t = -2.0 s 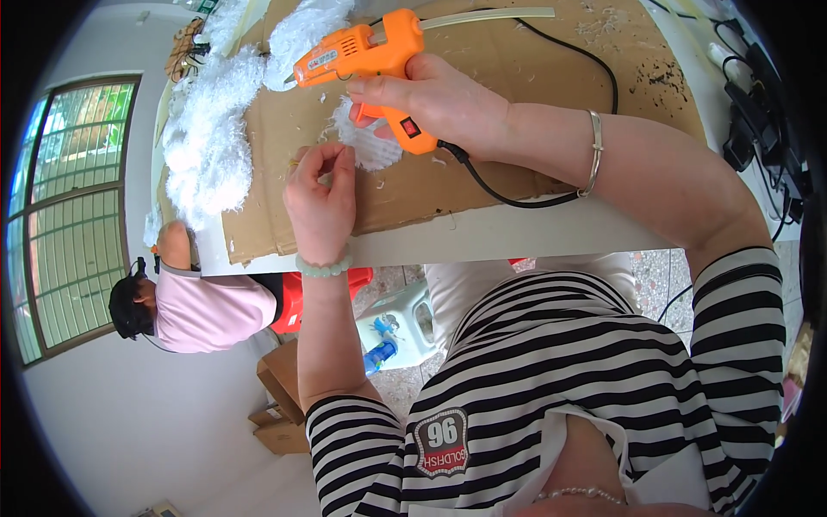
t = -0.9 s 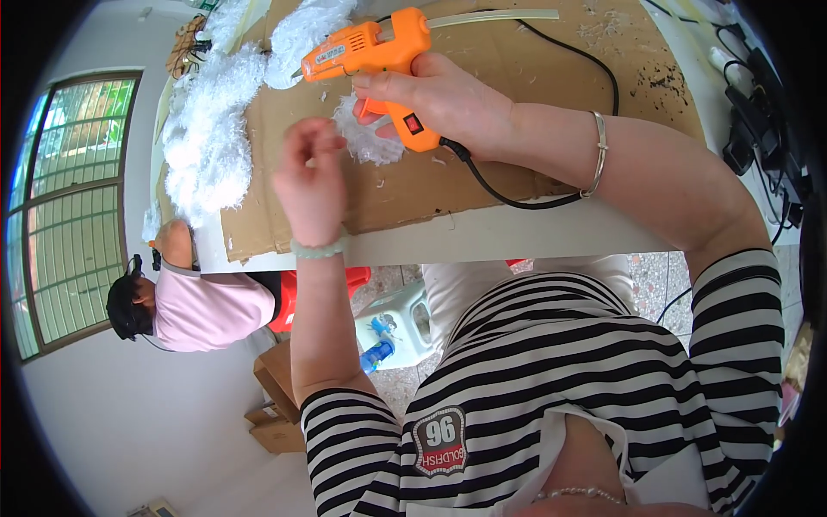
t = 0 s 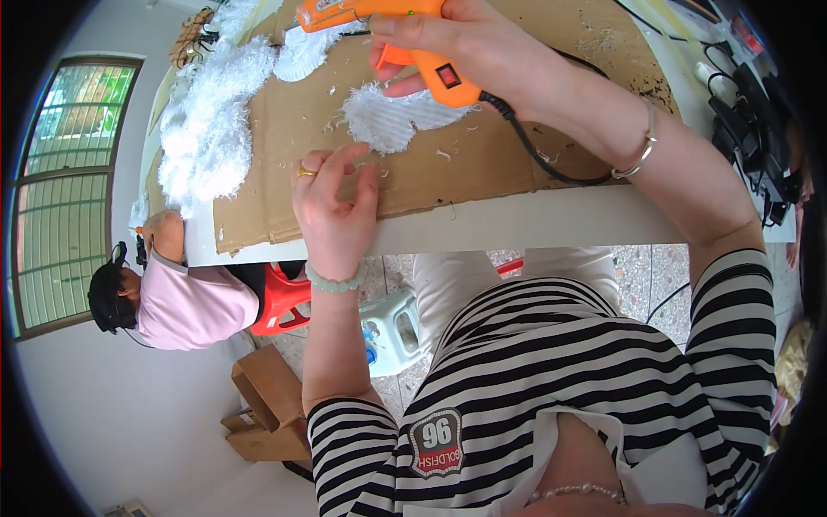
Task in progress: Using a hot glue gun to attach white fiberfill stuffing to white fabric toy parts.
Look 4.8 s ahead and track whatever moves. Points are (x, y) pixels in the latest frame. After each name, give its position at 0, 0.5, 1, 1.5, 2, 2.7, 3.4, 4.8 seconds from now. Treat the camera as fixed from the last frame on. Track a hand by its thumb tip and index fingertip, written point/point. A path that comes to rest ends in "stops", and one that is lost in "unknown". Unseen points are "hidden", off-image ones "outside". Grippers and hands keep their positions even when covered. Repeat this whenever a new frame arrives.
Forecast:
orange hot glue gun: (394, 19) (489, 72) (482, 85) (477, 89) (463, 95) (466, 95) (477, 27) (456, 35)
white furry fabric piece: (398, 115) (398, 115) (398, 115) (398, 115) (398, 115) (398, 115) (398, 115) (403, 87)
left hand: (366, 171)/(364, 151) (388, 157)/(391, 148) (388, 155)/(394, 147) (382, 153)/(392, 143) (358, 133)/(374, 116) (353, 127)/(372, 107) (373, 163)/(375, 140) (386, 102)/(379, 91)
right hand: (373, 23)/(362, 34) (485, 107)/(485, 94) (479, 119)/(498, 118) (480, 127)/(498, 116) (468, 135)/(484, 118) (472, 135)/(487, 120) (465, 51)/(472, 79) (433, 53)/(426, 64)

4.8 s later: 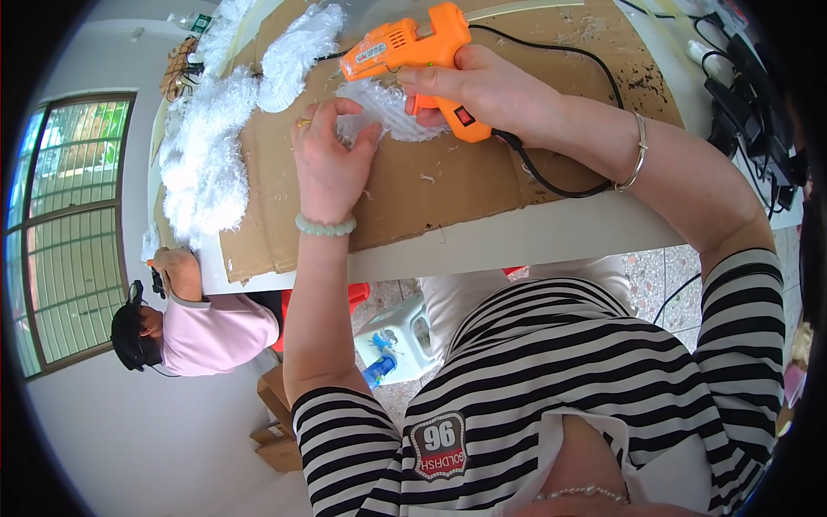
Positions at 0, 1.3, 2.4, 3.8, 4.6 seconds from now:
orange hot glue gun: (424, 52) (422, 54) (430, 30) (472, 88) (455, 101)
white furry fabric piece: (381, 111) (380, 112) (380, 112) (388, 133) (383, 134)
left hand: (368, 127)/(359, 117) (338, 156)/(330, 134) (238, 110)/(232, 103) (388, 180)/(392, 160) (388, 187)/(397, 162)
right hand: (400, 78)/(399, 85) (400, 82)/(401, 92) (410, 46)/(408, 74) (475, 134)/(468, 112) (457, 145)/(487, 133)

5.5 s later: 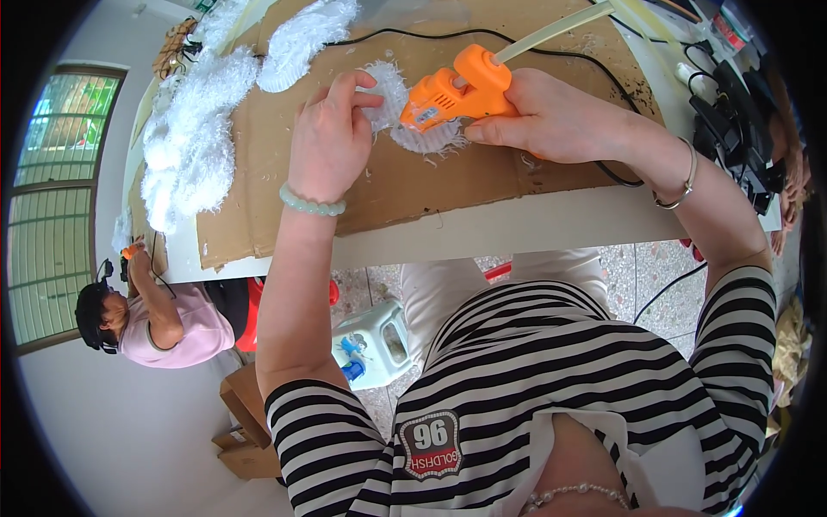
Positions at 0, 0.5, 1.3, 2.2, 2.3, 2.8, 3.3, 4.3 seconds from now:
orange hot glue gun: (472, 97) (483, 104) (522, 100) (520, 103) (525, 99) (534, 93) (530, 97) (480, 9)
left hand: (352, 112)/(366, 88) (354, 116)/(369, 92) (347, 116)/(366, 92) (363, 119)/(386, 102) (362, 119)/(384, 102) (361, 118)/(386, 100) (363, 120)/(386, 102) (345, 109)/(369, 87)
right hand: (473, 135)/(494, 124) (491, 144)/(510, 131) (534, 145)/(542, 124) (534, 147)/(539, 123) (530, 136)/(558, 129) (537, 131)/(548, 112) (536, 135)/(537, 105) (457, 17)/(437, 46)

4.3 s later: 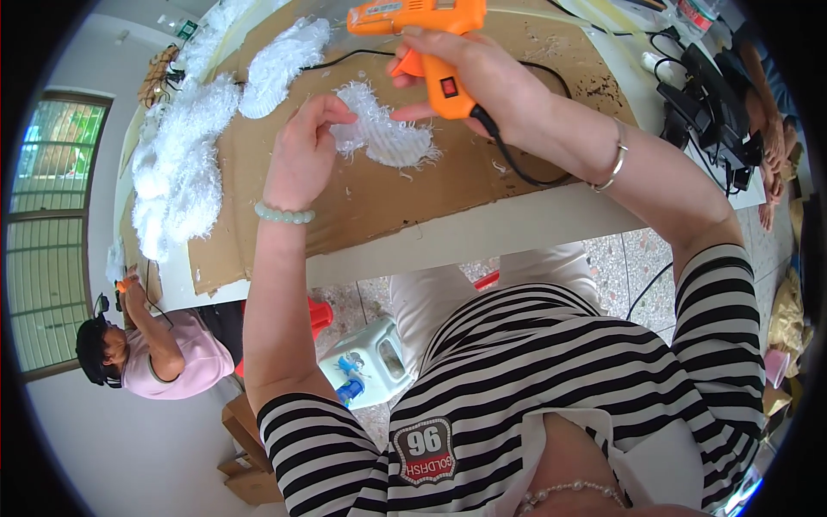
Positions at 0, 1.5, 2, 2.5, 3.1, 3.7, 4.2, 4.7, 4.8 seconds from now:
orange hot glue gun: (437, 23) (387, 52) (384, 54) stops
left hand: (319, 132)/(341, 110) (358, 169)/(360, 159) (364, 144)/(361, 136) (369, 189)/(364, 168) (356, 171)/(350, 145) (393, 199)/(381, 162) (365, 175)/(365, 159) (359, 181)/(381, 159) (360, 178)/(383, 158)
right hand: (415, 34)/(399, 64) (366, 61)/(358, 74) (363, 66)/(353, 76) (362, 69)/(356, 78) stops

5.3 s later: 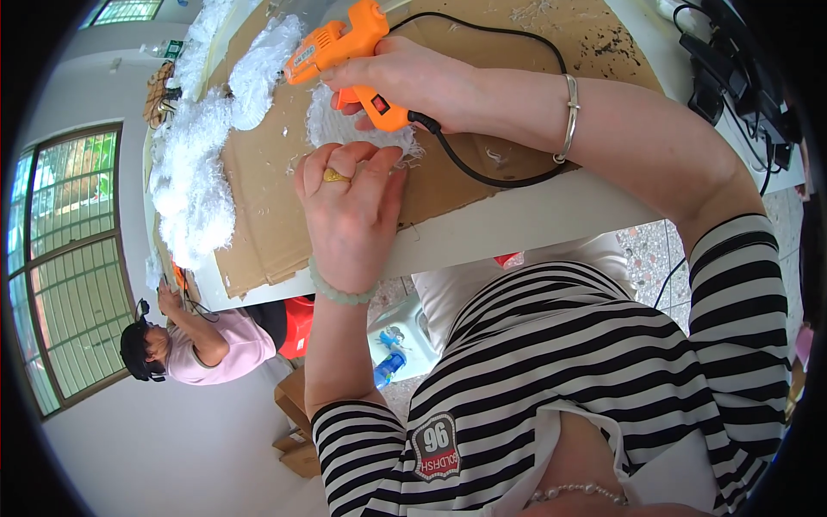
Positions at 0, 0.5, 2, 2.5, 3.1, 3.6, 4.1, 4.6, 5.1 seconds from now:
orange hot glue gun: (348, 50) (348, 51) (338, 68) (340, 60) (334, 62) (336, 71) (337, 69) stops
white furry fabric piece: (351, 129) (357, 132) (335, 134) stops
left hand: (385, 175)/(388, 159) (364, 153)/(356, 143) (392, 175)/(392, 158) (345, 199)/(339, 189) (401, 186)/(385, 167) (384, 191)/(363, 173) (371, 177)/(342, 157) (381, 177)/(358, 156) (371, 174)/(355, 158)
right hand: (322, 76)/(330, 87) (323, 80)/(328, 87) (325, 102)/(341, 98) (326, 91)/(338, 95) (317, 88)/(330, 94) (320, 102)/(329, 104) (324, 102)/(330, 102) (326, 104)/(330, 105) (323, 95)/(329, 98)

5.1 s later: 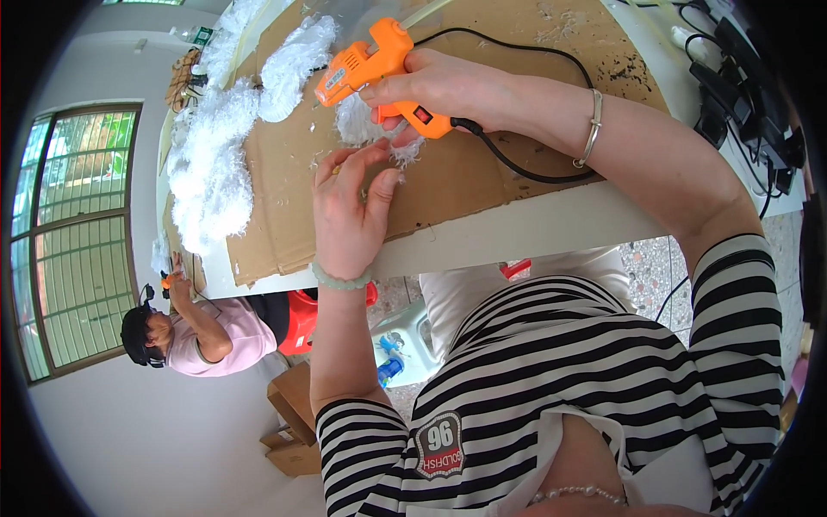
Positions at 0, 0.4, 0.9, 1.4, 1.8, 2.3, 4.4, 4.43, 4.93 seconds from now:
orange hot glue gun: (375, 69) (405, 12) outside outside outside outside outside outside outside
white furry fabric piece: (370, 131) (370, 131) (383, 121) (379, 123) (349, 120) (201, 197) hidden hidden hidden
white furry fabric piece: (296, 66) (296, 66) (296, 66) (296, 66) (296, 66) (296, 66) (243, 41) (241, 45) (277, 147)
left hand: (395, 174)/(381, 158) (315, 160)/(316, 156) (352, 102)/(337, 99) (370, 101)/(350, 91) (336, 102)/(324, 87) (194, 202)/(185, 209) (191, 44)/(193, 44) (189, 45)/(190, 45) (238, 105)/(247, 101)
right hand: (358, 94)/(361, 99) (383, 32)/(380, 46) outside outside outside outside outside outside outside

